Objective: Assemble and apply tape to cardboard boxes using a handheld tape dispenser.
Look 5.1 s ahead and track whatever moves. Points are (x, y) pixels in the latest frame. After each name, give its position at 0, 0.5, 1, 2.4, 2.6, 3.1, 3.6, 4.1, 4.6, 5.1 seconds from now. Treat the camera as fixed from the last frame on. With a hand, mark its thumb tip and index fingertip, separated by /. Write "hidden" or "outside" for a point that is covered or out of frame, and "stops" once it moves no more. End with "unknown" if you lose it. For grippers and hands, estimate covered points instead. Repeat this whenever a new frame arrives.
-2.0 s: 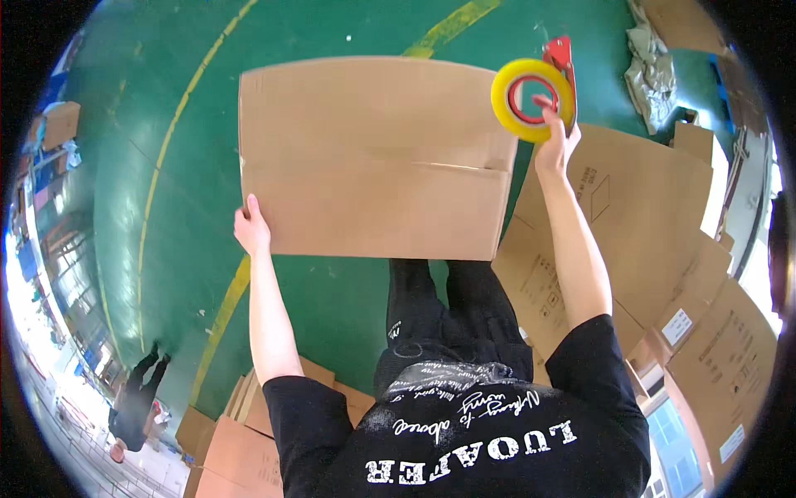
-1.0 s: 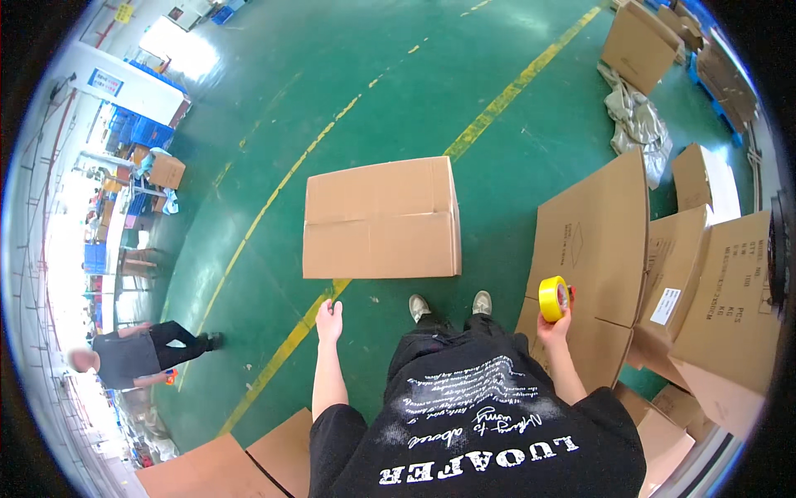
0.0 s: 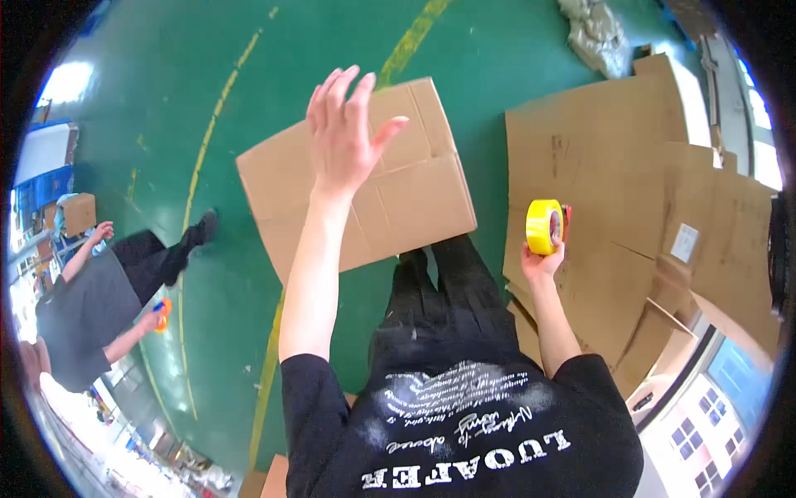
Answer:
brown cardboard box: (361, 181) (376, 184) (367, 195) (335, 203) stops
red tape dispenser with yellow tape roll: (547, 225) (502, 203) (515, 198) (482, 210) (467, 226) (523, 236) (493, 222) (480, 199) (460, 175) (452, 175)
left hand: (402, 120)/(370, 78) (452, 157)/(434, 120) (443, 182)/(428, 149) (338, 232)/(335, 231) (396, 197)/(418, 197) (484, 192)/(494, 196) (445, 187)/(449, 192) (313, 96)/(313, 102) (311, 86)/(310, 94) (311, 88)/(310, 93)
right hand: (554, 236)/(544, 225) (505, 210)/(502, 204) (518, 207)/(513, 205) (490, 233)/(509, 207) (495, 260)/(508, 228) (537, 269)/(558, 241) (511, 250)/(524, 215) (496, 224)/(503, 188) (476, 200)/(484, 162) (468, 200)/(475, 162)

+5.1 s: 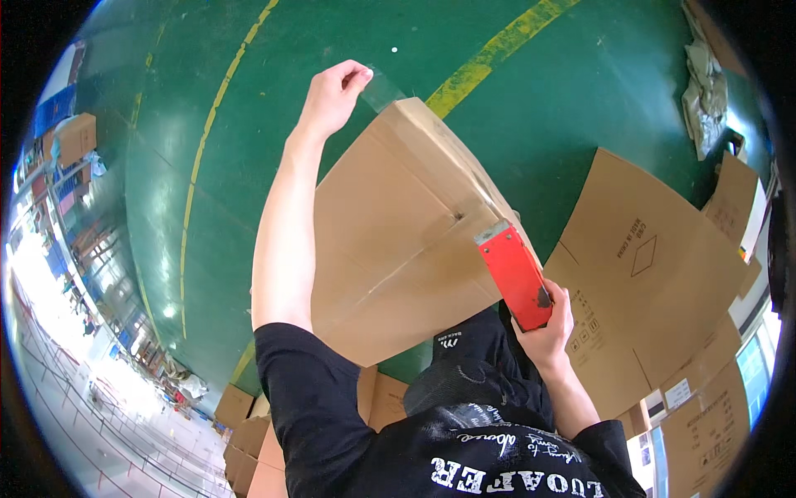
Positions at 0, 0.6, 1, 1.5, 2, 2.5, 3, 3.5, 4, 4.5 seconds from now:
brown cardboard box: (398, 237) (398, 237) (400, 225) (405, 220) (403, 214) (427, 215) (427, 211) (438, 209) stops
red tape dispenser with yellow tape roll: (515, 274) (519, 270) (508, 264) (539, 307) (539, 310) (536, 293) (549, 305) (551, 269) (535, 277) (539, 279)
left hand: (370, 73)/(367, 77) (406, 95)/(390, 87) (384, 112)/(387, 99) (377, 109)/(378, 97) (368, 106)/(366, 93) (475, 207)/(460, 166) (504, 264)/(514, 209) (494, 268)/(508, 263) (477, 272)/(490, 247) (493, 264)/(509, 246)
right hand: (518, 306)/(545, 279) (516, 299)/(548, 282) (518, 298)/(542, 274) (544, 334)/(561, 312) (545, 334)/(559, 317) (547, 316)/(557, 298) (553, 320)/(561, 306) (534, 267)/(538, 264) (527, 298)/(543, 290) (530, 298)/(545, 292)

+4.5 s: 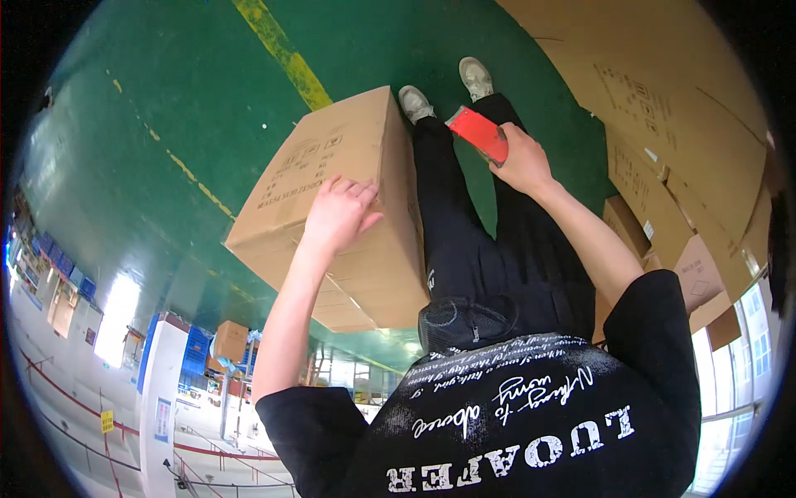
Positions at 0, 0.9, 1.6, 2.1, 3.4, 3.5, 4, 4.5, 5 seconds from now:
brown cardboard box: (333, 205) (333, 205) (333, 205) (329, 228) (329, 228) (329, 227) (332, 221) stops
red tape dispenser with yellow tape roll: (479, 134) (460, 135) (445, 110) (419, 131) (410, 134) (410, 134) (415, 135) (425, 132) (418, 135)
left hand: (376, 214)/(374, 185) (382, 194)/(375, 192) (263, 182)/(244, 172) (220, 239)/(246, 212) (245, 231)/(244, 229) (246, 227)/(244, 224) (283, 210)/(269, 192) (401, 232)/(384, 184) (297, 206)/(265, 179)
right hand: (494, 159)/(503, 135) (466, 145)/(480, 129) (463, 121)/(459, 117) (423, 143)/(434, 133) (414, 143)/(425, 135) (415, 142)/(422, 138) (420, 143)/(428, 141) (429, 141)/(439, 139) (423, 144)/(433, 144)

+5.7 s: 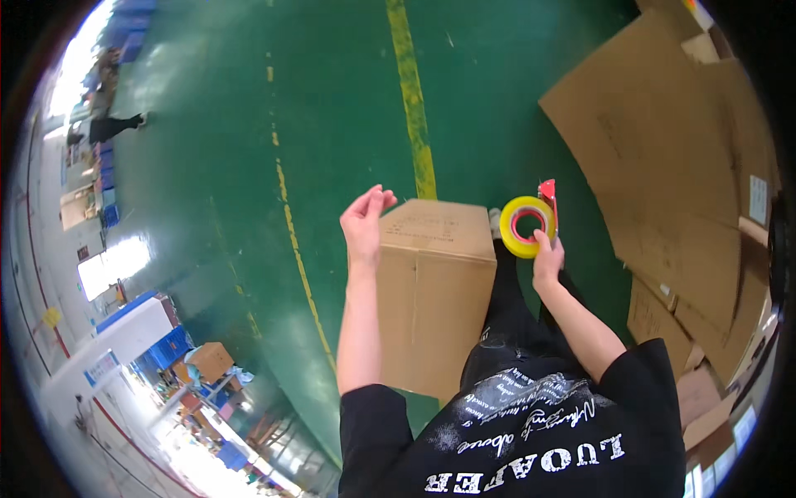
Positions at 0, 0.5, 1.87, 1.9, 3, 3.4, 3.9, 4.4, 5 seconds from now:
red tape dispenser with yellow tape roll: (531, 223) (624, 256) (497, 374) (497, 374) (508, 333) (497, 338) (464, 367) (413, 382) (405, 390)
left hand: (377, 196)/(378, 189) (507, 338)/(532, 305) (493, 407)/(490, 404) (487, 403)/(484, 401) (417, 386)/(419, 381) (391, 374)/(397, 373) (386, 370)/(387, 362) (376, 375)/(382, 375) (380, 376)/(386, 374)
right hand: (537, 230)/(539, 227) (634, 267)/(633, 253) (508, 376)/(511, 368) (505, 378)/(509, 369) (515, 341)/(522, 330) (504, 346)/(512, 335) (472, 378)/(483, 372) (428, 394)/(423, 382) (421, 397)/(416, 386)

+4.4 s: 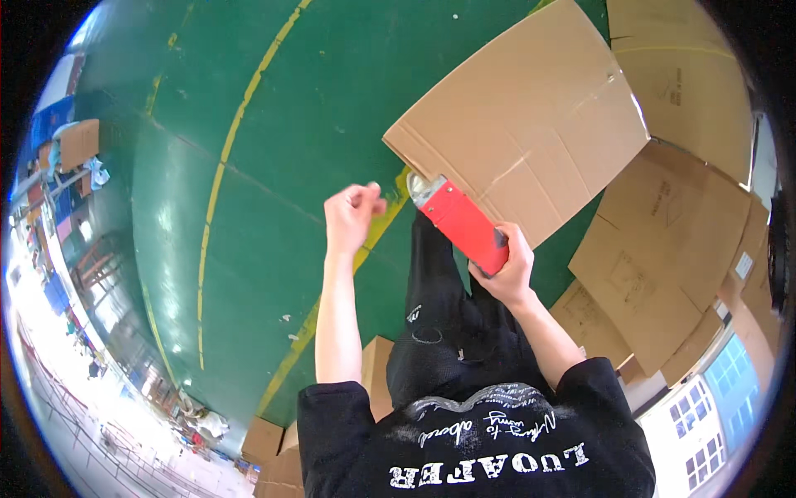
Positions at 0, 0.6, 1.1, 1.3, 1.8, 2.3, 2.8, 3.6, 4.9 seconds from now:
red tape dispenser with yellow tape roll: (460, 224) (450, 230) (435, 216) (446, 222) (476, 248) (474, 244) (475, 237) (499, 296) (511, 300)
left hand: (374, 186)/(376, 194) (410, 183)/(418, 187) (401, 173)/(403, 176) (383, 148)/(384, 152) (368, 114)/(365, 123) (394, 137)/(390, 143) (398, 126)/(394, 124) (369, 126)/(361, 122) (349, 111)/(340, 112)
right hand: (474, 256)/(494, 228) (461, 257)/(484, 230) (445, 248)/(469, 218) (458, 256)/(480, 225) (485, 279)/(505, 250) (483, 276)/(500, 245) (482, 266)/(500, 239) (506, 317)/(523, 298) (516, 320)/(533, 304)

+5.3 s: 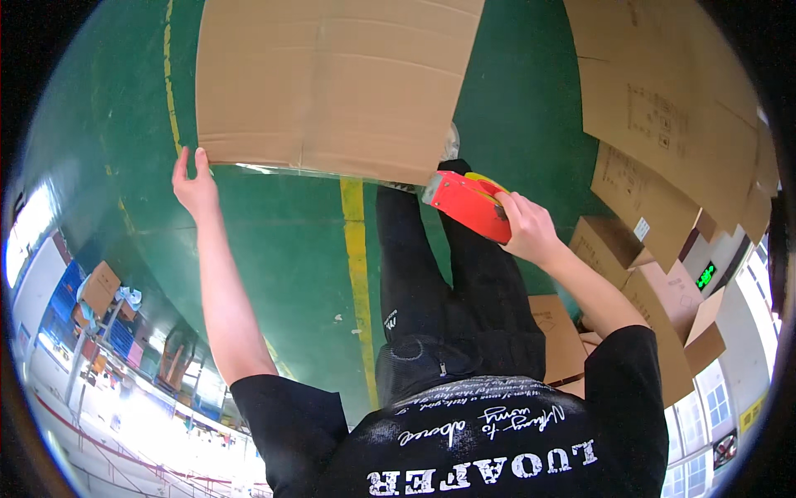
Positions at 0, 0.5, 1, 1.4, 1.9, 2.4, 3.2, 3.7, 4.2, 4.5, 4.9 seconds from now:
brown cardboard box: (330, 81) (325, 71) (329, 55) (306, 71) (338, 89) (332, 97) (328, 90) (352, 84) (333, 95) (331, 97) (353, 84)
red tape dispenser with yellow tape roll: (470, 204) (474, 199) (465, 186) (507, 202) (508, 221) (325, 53) outside (222, 6) (223, 14) (219, 22) (217, 30)
left hand: (204, 147)/(192, 150) (421, 178)/(403, 131) (415, 177)/(391, 128) (390, 181)/(373, 139) (345, 249)/(338, 237) (376, 222)/(369, 221) (379, 213)/(336, 209) (199, 152)/(166, 153) (196, 121)/(202, 128) (190, 118)/(191, 132) (196, 122)/(207, 126)
right hand: (498, 225)/(500, 196) (506, 219)/(504, 193) (480, 197)/(478, 182) (521, 222)/(527, 205) (529, 231)/(509, 206) (357, 53)/(333, 84) outside (224, 4)/(230, 3) (226, 7)/(232, 1) (220, 16)/(227, 7) (224, 27)/(227, 24)

